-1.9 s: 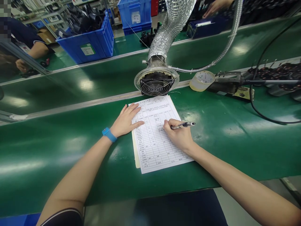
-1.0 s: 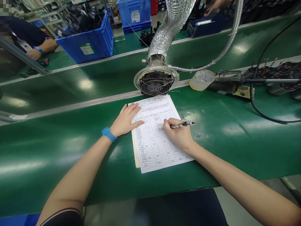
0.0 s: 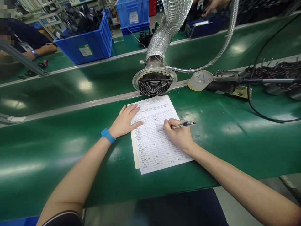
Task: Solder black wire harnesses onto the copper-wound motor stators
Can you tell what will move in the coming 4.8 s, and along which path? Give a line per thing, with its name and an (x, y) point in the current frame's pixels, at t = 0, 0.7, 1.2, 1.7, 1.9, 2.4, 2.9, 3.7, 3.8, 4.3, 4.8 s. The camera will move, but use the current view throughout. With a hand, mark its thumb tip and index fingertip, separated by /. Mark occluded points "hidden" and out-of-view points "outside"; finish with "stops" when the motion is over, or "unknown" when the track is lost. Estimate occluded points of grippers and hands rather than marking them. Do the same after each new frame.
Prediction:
black and clear pen: (180, 126) (179, 125) (179, 126) (180, 126) (179, 125) (187, 129) (181, 132) (181, 133) (182, 133) (181, 133) (177, 134)
right hand: (166, 121)/(176, 131) (166, 122)/(176, 131) (166, 121)/(176, 131) (165, 121)/(176, 131) (166, 122)/(177, 131) (167, 123)/(176, 134) (164, 127)/(174, 138) (164, 127)/(174, 139) (164, 127)/(175, 138) (164, 127)/(176, 137) (161, 129)/(171, 139)

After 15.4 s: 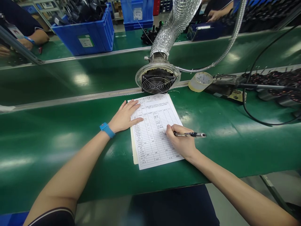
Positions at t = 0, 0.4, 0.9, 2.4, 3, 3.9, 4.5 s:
black and clear pen: (185, 134) (184, 136) (181, 139) (182, 138) (185, 135) stops
right hand: (168, 127)/(178, 139) (165, 129)/(175, 141) (164, 130)/(172, 141) (165, 130)/(176, 141) (168, 128)/(177, 140) stops

